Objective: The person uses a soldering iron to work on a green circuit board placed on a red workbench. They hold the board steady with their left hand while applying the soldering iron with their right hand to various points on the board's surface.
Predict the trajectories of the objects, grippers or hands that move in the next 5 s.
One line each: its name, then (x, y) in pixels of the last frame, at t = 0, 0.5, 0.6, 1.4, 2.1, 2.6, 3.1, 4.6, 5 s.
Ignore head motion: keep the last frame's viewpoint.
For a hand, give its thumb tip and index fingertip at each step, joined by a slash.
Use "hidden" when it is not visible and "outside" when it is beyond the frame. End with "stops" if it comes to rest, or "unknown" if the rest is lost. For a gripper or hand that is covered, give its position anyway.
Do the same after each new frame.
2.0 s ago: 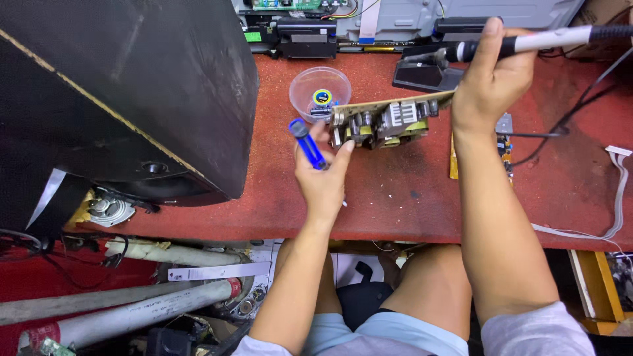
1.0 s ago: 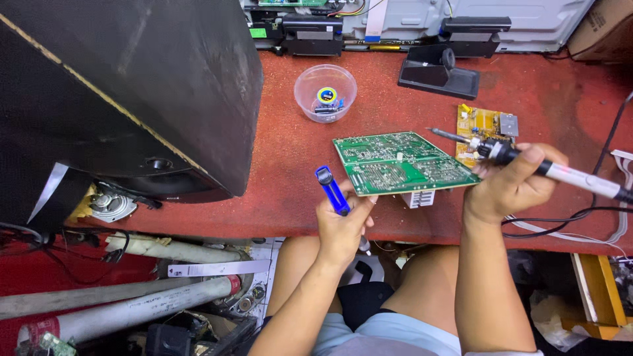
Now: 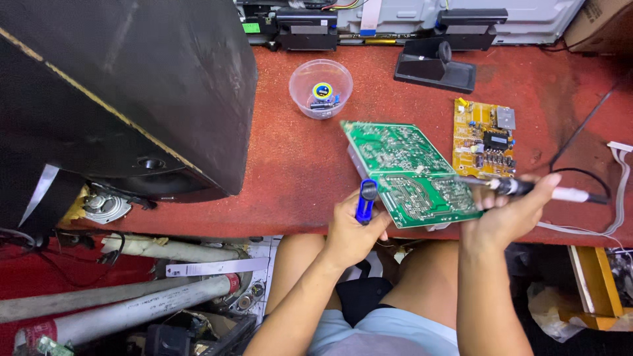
green circuit board: (410, 174) (409, 161) (409, 156) (406, 164) stops
black and white soldering iron: (532, 189) (533, 165) (529, 164) (503, 187) (492, 189) stops
blue and silver desoldering pump: (364, 210) (360, 195) (359, 191) (367, 196) stops
left hand: (394, 210)/(391, 202) (373, 204)/(375, 200) (375, 196)/(379, 191) (383, 204)/(386, 199) (378, 202)/(381, 198) (381, 202)/(382, 200) (381, 203)/(380, 201) (380, 202)/(384, 198) (379, 201)/(383, 197)
right hand: (556, 180)/(522, 182) (555, 160)/(522, 162) (552, 157)/(518, 160) (489, 171)/(483, 180) (477, 177)/(472, 185) stops

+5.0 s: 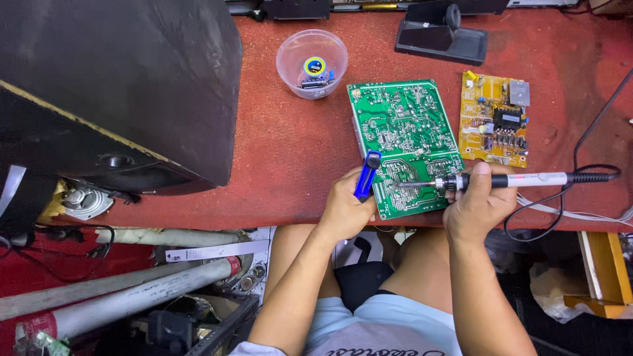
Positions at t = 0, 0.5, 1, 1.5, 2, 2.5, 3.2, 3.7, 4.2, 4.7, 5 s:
green circuit board: (407, 147) (405, 146) (405, 146) (413, 142) (409, 146) (413, 120) (430, 104) (417, 178) (391, 153) (394, 156) (414, 148)
black and white soldering iron: (503, 181) (502, 179) (507, 194) (542, 175) (529, 132) (583, 102) (613, 87) (540, 138) (506, 113) (516, 149) (523, 187)
blue and silver desoldering pump: (362, 188) (360, 186) (354, 186) (357, 172) (305, 167) (303, 160) (295, 154) (305, 197) (305, 181) (342, 215) (339, 170)
left hand: (377, 191)/(381, 186) (377, 192)/(381, 188) (375, 194)/(371, 188) (406, 164)/(400, 156) (339, 150)/(327, 148) (320, 144)/(317, 119) (315, 122)/(316, 104) (332, 170)/(324, 162) (319, 160)/(311, 146) (359, 197)/(347, 176) (358, 155)/(353, 136)
right hand: (485, 165)/(481, 175) (483, 162)/(480, 172) (473, 180)/(500, 166) (485, 160)/(520, 131) (498, 109)/(528, 86) (562, 60)/(587, 50) (612, 58)/(609, 48) (531, 126)/(531, 114) (489, 93)/(489, 83) (497, 131)/(498, 120) (513, 168)/(514, 153)

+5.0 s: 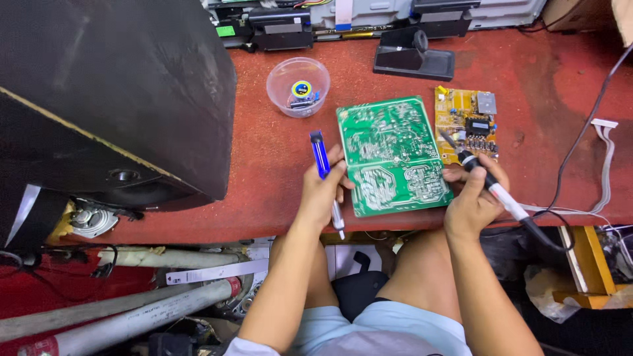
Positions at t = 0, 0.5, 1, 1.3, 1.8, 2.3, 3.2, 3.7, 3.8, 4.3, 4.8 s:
green circuit board: (393, 155) (393, 154) (400, 126) (401, 115) (388, 132) (383, 143) (381, 149) (382, 149) (382, 149) (380, 150) (381, 138)
black and white soldering iron: (492, 185) (482, 179) (517, 114) (517, 83) (486, 129) (468, 155) (453, 183) (451, 182) (451, 181) (449, 180) (446, 164)
blue and silver desoldering pump: (326, 180) (336, 212) (333, 163) (321, 137) (332, 191) (336, 211) (336, 225) (337, 225) (337, 225) (336, 226) (338, 214)
left hand: (343, 164)/(338, 148) (363, 214)/(351, 198) (363, 152)/(346, 143) (359, 127)/(346, 121) (350, 161)/(352, 163) (346, 186)/(354, 187) (345, 202)/(352, 206) (345, 203)/(354, 206) (345, 203)/(354, 205) (345, 204)/(353, 204) (348, 190)/(350, 191)
right hand: (481, 168)/(481, 155) (476, 163)/(456, 168) (514, 95)/(483, 108) (510, 60)/(482, 82) (457, 111)/(455, 122) (442, 140)/(440, 149) (428, 170)/(427, 176) (427, 167)/(425, 174) (427, 167)/(425, 174) (426, 168)/(425, 174) (424, 151)/(422, 158)

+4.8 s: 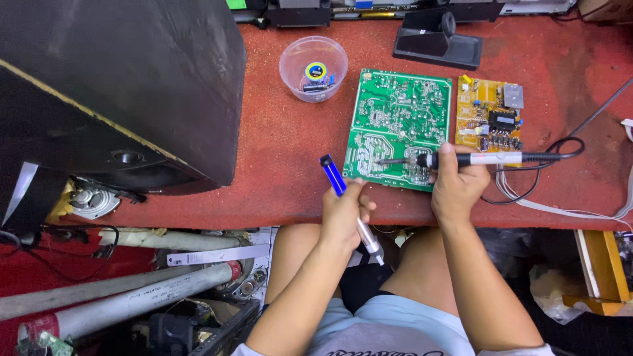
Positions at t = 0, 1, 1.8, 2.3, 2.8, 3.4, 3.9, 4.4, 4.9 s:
green circuit board: (400, 129) (400, 110) (401, 110) (400, 110) (400, 110) (401, 109) (400, 110) (400, 100) (400, 98)
black and white soldering iron: (469, 159) (469, 140) (468, 142) (467, 146) (467, 144) (468, 142) (470, 142) (470, 121) (471, 123)
blue and silver desoldering pump: (349, 206) (355, 192) (354, 191) (354, 191) (354, 191) (354, 191) (354, 192) (359, 180) (360, 180)
left hand: (361, 182)/(363, 183) (362, 160)/(361, 163) (363, 160)/(362, 163) (363, 159)/(363, 163) (364, 159)/(363, 163) (365, 160)/(365, 163) (363, 161)/(362, 164) (364, 150)/(359, 155) (366, 150)/(365, 152)
right hand: (446, 145)/(443, 152) (447, 125)/(444, 133) (446, 127)/(444, 134) (445, 131)/(446, 137) (444, 130)/(445, 135) (445, 128)/(444, 134) (446, 126)/(444, 133) (447, 108)/(444, 116) (449, 108)/(444, 117)

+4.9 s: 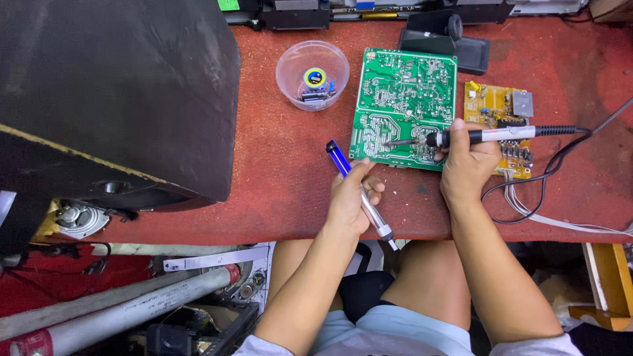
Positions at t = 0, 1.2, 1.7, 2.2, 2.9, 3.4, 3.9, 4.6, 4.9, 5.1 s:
green circuit board: (405, 108) (403, 106) (405, 106) (404, 105) (403, 104) (404, 104) (403, 105) (410, 103) (413, 96) (414, 90)
black and white soldering iron: (480, 135) (477, 149) (475, 147) (474, 154) (465, 169) (468, 168) (467, 165) (487, 153) (501, 135) (510, 115)
blue and silver desoldering pump: (362, 194) (361, 194) (337, 194) (303, 158) (307, 156) (308, 153) (333, 149) (363, 164) stops
left hand: (368, 162)/(367, 164) (367, 160)/(368, 163) (302, 158)/(344, 166) (286, 143)/(291, 134) (314, 151)/(299, 137) (306, 144)/(291, 128) (342, 151)/(318, 125) (367, 156)/(359, 154) (380, 139)/(387, 138) (382, 124)/(389, 120)
right hand: (457, 120)/(451, 129) (452, 132)/(450, 140) (447, 132)/(449, 138) (446, 136)/(448, 142) (437, 149)/(443, 154) (439, 149)/(444, 154) (439, 147)/(444, 153) (466, 135)/(463, 142) (479, 116)/(480, 122) (485, 94)/(486, 101)

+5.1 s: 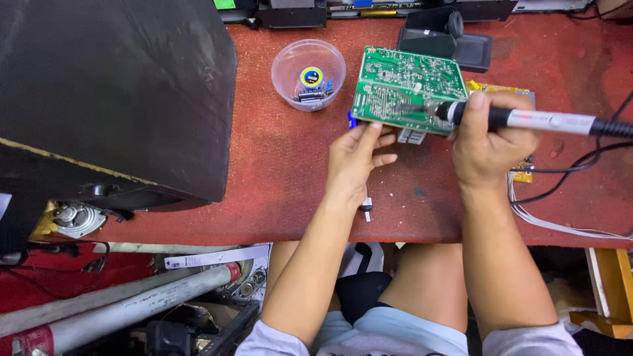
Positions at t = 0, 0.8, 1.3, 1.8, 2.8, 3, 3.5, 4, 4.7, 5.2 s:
green circuit board: (408, 91) (412, 93) (408, 93) (405, 93) (407, 91) (406, 92) (409, 95) (412, 104) stops
black and white soldering iron: (506, 118) (521, 123) (511, 134) (497, 138) (502, 138) (499, 136) (514, 126) (518, 130) (517, 133) (516, 139)
left hand: (377, 125)/(385, 121) (387, 129)/(386, 130) (386, 130)/(375, 137) (379, 130)/(376, 137) (378, 132)/(376, 132) (378, 133)/(373, 129) (379, 134)/(371, 125) (390, 147)/(378, 132) (383, 147)/(374, 135) (387, 149)/(380, 133)
right hand: (480, 96)/(482, 103) (498, 101)/(496, 108) (486, 109)/(488, 117) (467, 117)/(468, 128) (471, 113)/(467, 123) (470, 110)/(467, 121) (489, 102)/(485, 116) (492, 107)/(483, 123) (493, 110)/(484, 128) (495, 117)/(485, 133)

